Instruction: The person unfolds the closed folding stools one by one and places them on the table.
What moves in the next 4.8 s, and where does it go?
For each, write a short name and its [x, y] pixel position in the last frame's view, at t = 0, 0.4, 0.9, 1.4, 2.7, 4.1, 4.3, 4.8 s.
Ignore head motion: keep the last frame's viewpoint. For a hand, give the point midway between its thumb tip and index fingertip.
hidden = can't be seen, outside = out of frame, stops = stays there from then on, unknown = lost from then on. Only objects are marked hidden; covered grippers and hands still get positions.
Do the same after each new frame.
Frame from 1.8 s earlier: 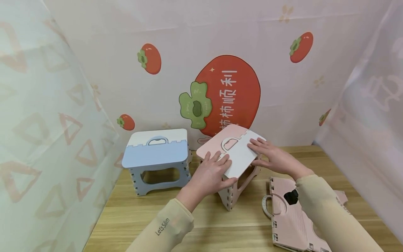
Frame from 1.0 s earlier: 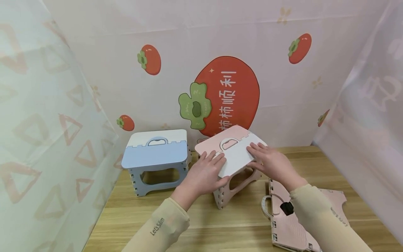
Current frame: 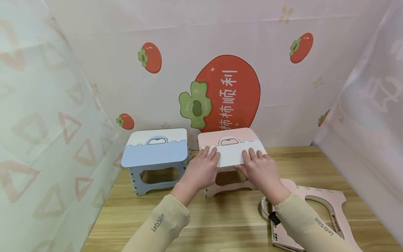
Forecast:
pink and white folding stool: [231, 158] [230, 158] [230, 158] [229, 158] [223, 152] stops
left hand: [217, 162] [215, 161] [213, 160] [216, 161] [212, 154] stops
right hand: [239, 160] [242, 162] [245, 164] [243, 160] [236, 154] [245, 165] [250, 170] [264, 183]

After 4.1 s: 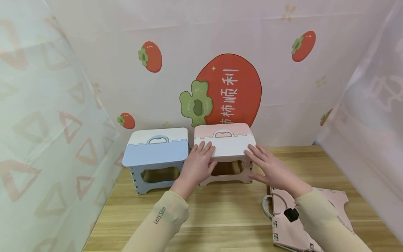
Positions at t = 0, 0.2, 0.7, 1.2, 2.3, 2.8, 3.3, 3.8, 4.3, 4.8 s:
left hand: [212, 155] [212, 156] [213, 157] [212, 157] [221, 169] [233, 193] [244, 202] [250, 206] [252, 206] [254, 206]
right hand: [246, 165] [251, 170] [265, 183] [275, 202] [274, 205] [272, 206] [270, 208] stops

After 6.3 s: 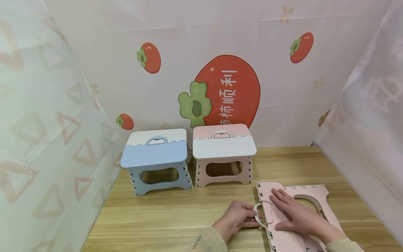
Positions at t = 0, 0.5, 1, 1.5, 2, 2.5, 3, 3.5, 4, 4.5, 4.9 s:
pink and white folding stool: [293, 217] [292, 217] [292, 217] [291, 214] [292, 210] [294, 209] [294, 207] [293, 204] [293, 199] [293, 197] [292, 193]
left hand: [256, 213] [254, 213] [254, 212] [253, 212] [256, 213] [259, 210] [260, 203] [262, 196] [266, 188] [268, 183] [269, 179]
right hand: [270, 213] [282, 221] [289, 232] [301, 233] [315, 244] [317, 239] [313, 235] [311, 233] [310, 232] [307, 229] [305, 226]

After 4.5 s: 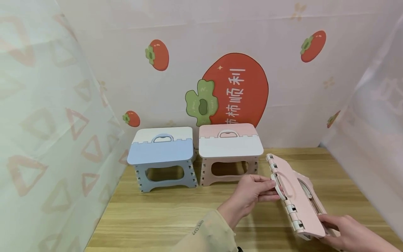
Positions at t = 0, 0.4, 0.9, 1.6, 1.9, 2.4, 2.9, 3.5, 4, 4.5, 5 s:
pink and white folding stool: [300, 199] [299, 195] [300, 194] [299, 193] [298, 192] [298, 192] [295, 191] [293, 188] [292, 187] stops
left hand: [275, 184] [276, 180] [280, 178] [281, 172] [280, 171] [282, 170] [283, 168] [283, 165] [284, 164] stops
right hand: [314, 232] [312, 229] [311, 229] [305, 223] [303, 222] [302, 221] [298, 220] [295, 218] [292, 218] [291, 219] [287, 217]

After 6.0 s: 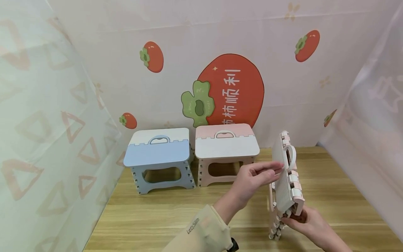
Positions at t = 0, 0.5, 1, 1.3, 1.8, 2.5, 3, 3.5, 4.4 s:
left hand: [277, 170] [270, 186] [272, 202] [275, 207] [277, 211] stops

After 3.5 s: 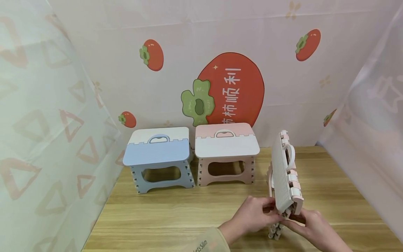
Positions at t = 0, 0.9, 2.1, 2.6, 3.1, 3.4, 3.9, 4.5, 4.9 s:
left hand: [282, 214] [280, 213] [275, 213] [275, 212] [273, 211] [273, 211] stops
right hand: [279, 216] [285, 218] [293, 220] [296, 220] [300, 221] [301, 221] [303, 220] [305, 222] [306, 222]

